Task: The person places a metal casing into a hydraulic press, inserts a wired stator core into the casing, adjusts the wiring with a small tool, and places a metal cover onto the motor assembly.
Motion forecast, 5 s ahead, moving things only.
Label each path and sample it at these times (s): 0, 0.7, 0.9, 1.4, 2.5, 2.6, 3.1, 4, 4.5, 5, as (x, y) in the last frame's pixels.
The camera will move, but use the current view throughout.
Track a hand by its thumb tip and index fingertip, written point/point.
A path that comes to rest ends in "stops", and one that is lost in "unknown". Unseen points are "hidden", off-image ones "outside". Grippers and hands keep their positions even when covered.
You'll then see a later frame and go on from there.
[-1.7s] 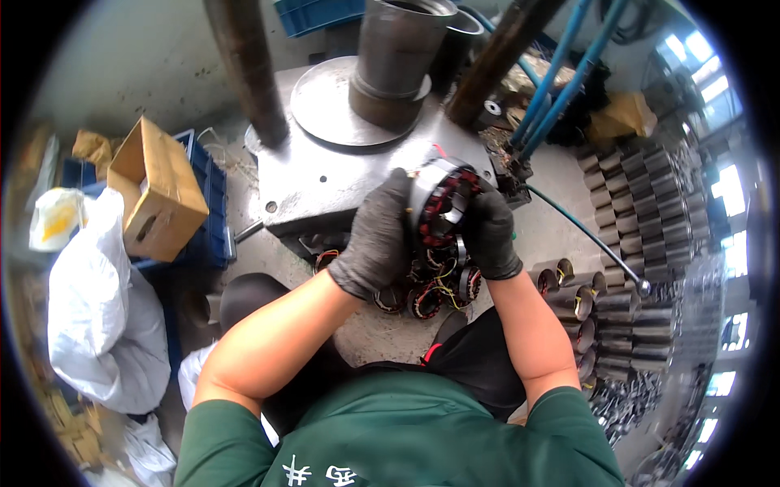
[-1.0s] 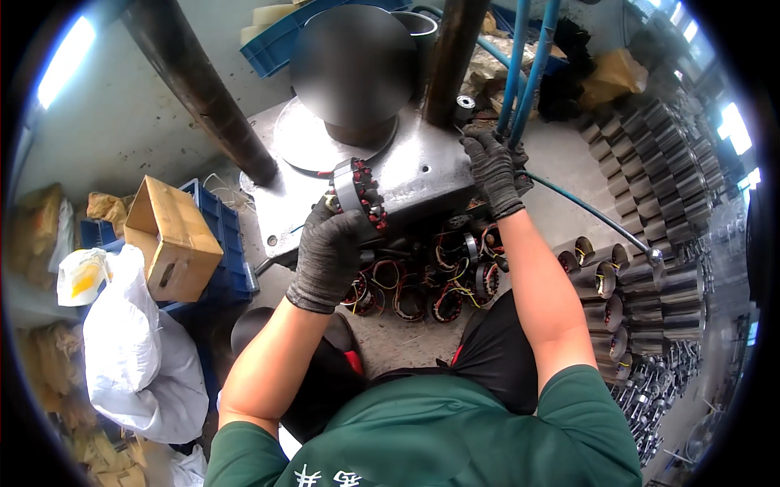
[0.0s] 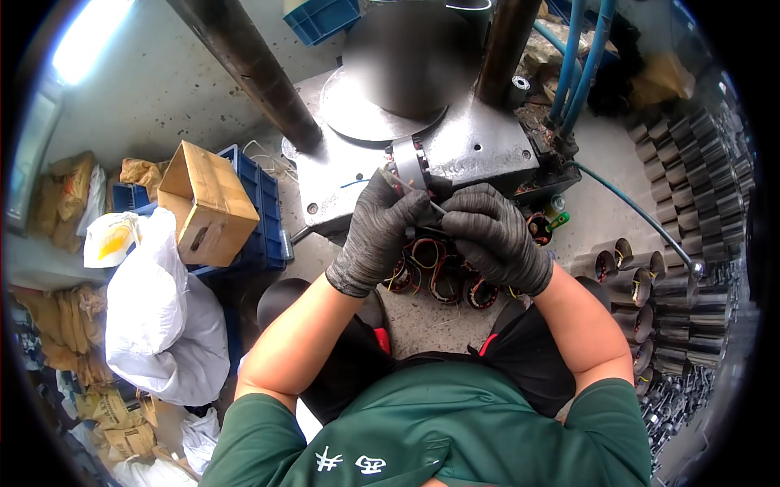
wired stator core: (411, 174) (410, 180) (409, 179) (404, 172) (453, 192) (472, 192) (504, 179) (499, 190) (495, 197) (484, 207)
small thin metal tool: (436, 208) (431, 212) (429, 212) (473, 144) (512, 132) stops
left hand: (425, 192)/(424, 168) (423, 187)/(417, 183) (421, 185)/(415, 184) (420, 174)/(411, 171) (453, 245)/(467, 207) (455, 242)/(476, 217) (469, 237)/(477, 176) (483, 238)/(483, 188) (463, 217)/(408, 124) (474, 202)/(484, 189)
right hand: (459, 240)/(445, 220) (447, 244)/(434, 226) (442, 250)/(430, 227) (480, 172)/(481, 156) (519, 159)/(440, 171) (531, 163)/(458, 167) (564, 165)/(495, 147) (557, 171)/(493, 156) (551, 173)/(482, 164) (531, 180)/(473, 172)

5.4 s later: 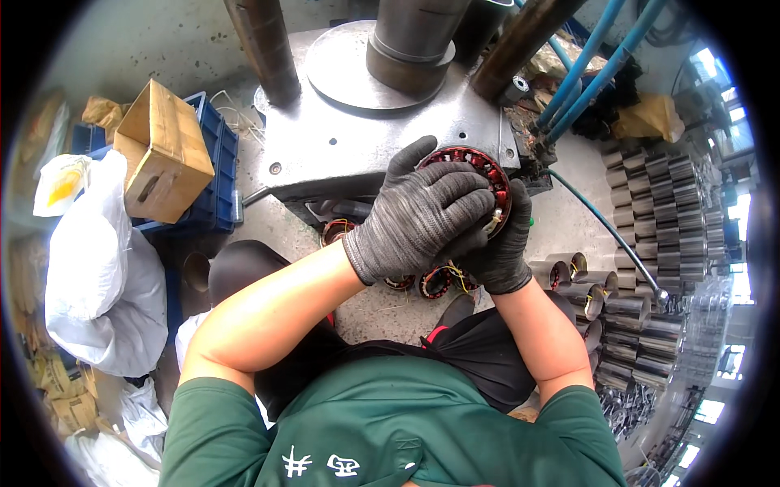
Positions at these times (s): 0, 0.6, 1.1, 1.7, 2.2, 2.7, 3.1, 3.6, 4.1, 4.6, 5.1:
wired stator core: (473, 189) (487, 193) (487, 197) (475, 158) (458, 25) outside outside outside outside stops
left hand: (481, 235)/(490, 200) (475, 257)/(482, 178) (473, 232)/(474, 161) (437, 168)/(445, 106) outside outside outside outside (214, 290)/(215, 286) (250, 335)/(253, 334) (220, 273)/(200, 261)
right hand: (529, 180)/(462, 163) (548, 183)/(488, 155) (552, 203)/(485, 160) (562, 165)/(530, 139) (525, 154)/(491, 133) (515, 157)/(481, 146) (510, 165)/(472, 148) (563, 173)/(561, 145) (540, 214)/(533, 190) (508, 252)/(501, 245) (635, 285)/(639, 273)

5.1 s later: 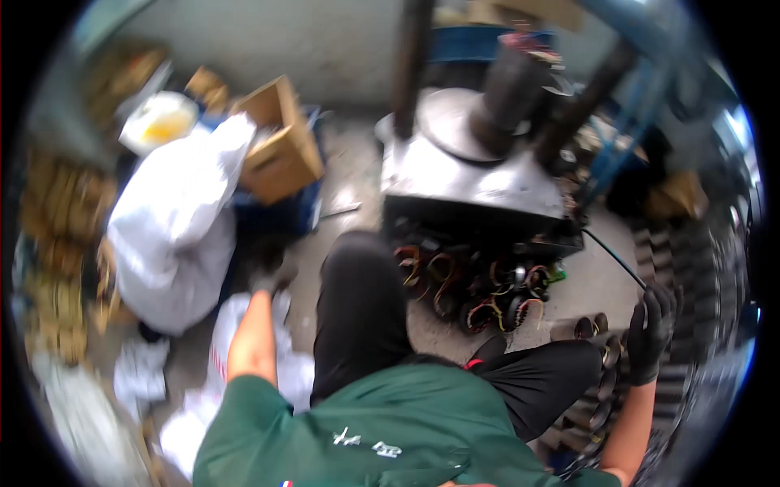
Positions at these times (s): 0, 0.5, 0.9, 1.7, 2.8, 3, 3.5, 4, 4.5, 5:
shiny steel motor casing: hidden (273, 289) (317, 138) outside (525, 11) (529, 15) (531, 19) (537, 24) (545, 29) (549, 23)
blue press lever with ball knob: (619, 258) (622, 250) (615, 221) (606, 232) (625, 238) (626, 238) (631, 241) (622, 252) (610, 263) (602, 283)
left hand: (278, 267)/(261, 251) (265, 263)/(258, 259) (254, 149)/(259, 152) outside outside outside outside (549, 1)/outside (532, 78)/(507, 46) (500, 142)/(482, 113)
right hand: (642, 303)/(644, 289) (658, 268)/(674, 265) (671, 211)/(691, 211) (668, 212)/(687, 213) (687, 228)/(688, 222) (688, 228)/(687, 221) (688, 231)/(687, 223) (665, 249)/(669, 234) (629, 307)/(624, 290) (605, 337)/(606, 332)

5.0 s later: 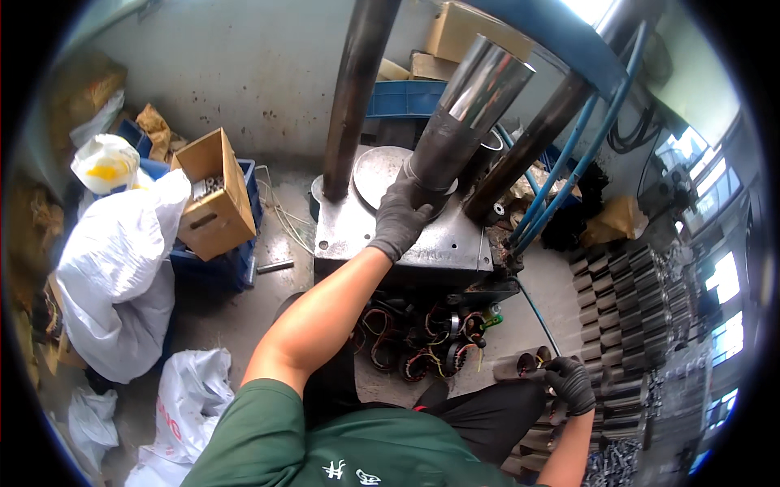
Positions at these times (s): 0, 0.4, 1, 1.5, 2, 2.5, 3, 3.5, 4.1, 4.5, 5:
shiny steel motor casing: (485, 85) (471, 86) (471, 100) stops
blue press lever with ball knob: (541, 323) (541, 318) (541, 316) (543, 313) (546, 309) (558, 302) (555, 303) (545, 310) stops
left hand: (431, 202)/(414, 174) (445, 204)/(429, 171) (435, 206)/(417, 170) (433, 204)/(417, 168) (433, 205)/(417, 170) (433, 208)/(418, 171) (427, 212)/(414, 172) (422, 214)/(413, 173) stops
right hand: (548, 373)/(549, 368) (550, 368)/(558, 371) (555, 366)/(557, 368) (564, 367)/(559, 362) (567, 357)/(563, 355) (599, 317)/(597, 309) (586, 325)/(586, 308) (563, 358)/(560, 354) (554, 365)/(557, 368) stops

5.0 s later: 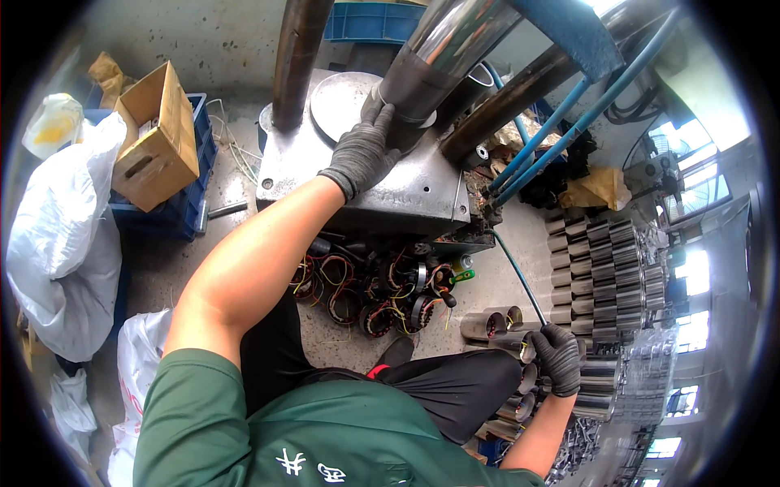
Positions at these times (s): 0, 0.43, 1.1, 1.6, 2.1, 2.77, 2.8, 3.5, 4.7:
blue press lever with ball knob: (524, 281) (525, 280) (526, 277) (527, 277) (527, 276) (529, 275) (529, 275) (528, 274) (563, 246)
left hand: (392, 154)/(387, 106) (393, 152)/(387, 104) (394, 152)/(387, 105) (395, 152)/(388, 106) (395, 151)/(388, 104) (393, 152)/(387, 105) (393, 152)/(387, 105) (395, 153)/(388, 107) (382, 156)/(376, 119)
right hand: (536, 336)/(537, 340) (537, 337)/(537, 337) (544, 335)/(538, 328) (545, 335)/(538, 329) (547, 332)/(541, 325) (550, 332)/(543, 321) (548, 334)/(541, 324) (546, 337)/(538, 326) (628, 231)/(629, 222)

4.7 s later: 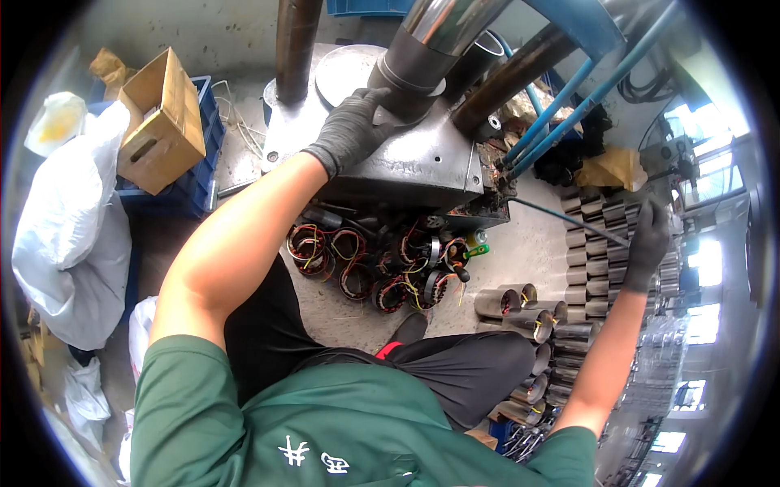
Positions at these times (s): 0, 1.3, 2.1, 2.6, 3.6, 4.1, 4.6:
shiny steel motor casing: (451, 17) (451, 17) (451, 17) (457, 3) (457, 160) (399, 176) (389, 167)
dark cylindrical press mandrel: (408, 78) (408, 78) (408, 78) (408, 78) (436, 88) (420, 89) (391, 71)
blue press lever with ball knob: (579, 224) (578, 202) (562, 244) (553, 246) stops
left hand: (392, 127)/(385, 90) (408, 193)/(419, 158) (443, 231)/(448, 218) (461, 155)/(456, 140) (412, 104)/(424, 115) (417, 97)/(410, 98) (399, 94)/(411, 85)
right hand: (645, 211)/(647, 202) (637, 168)/(638, 168) (610, 260)/(612, 256) outside (450, 211)/(449, 194) (456, 229)/(441, 207) (453, 218)/(438, 213)

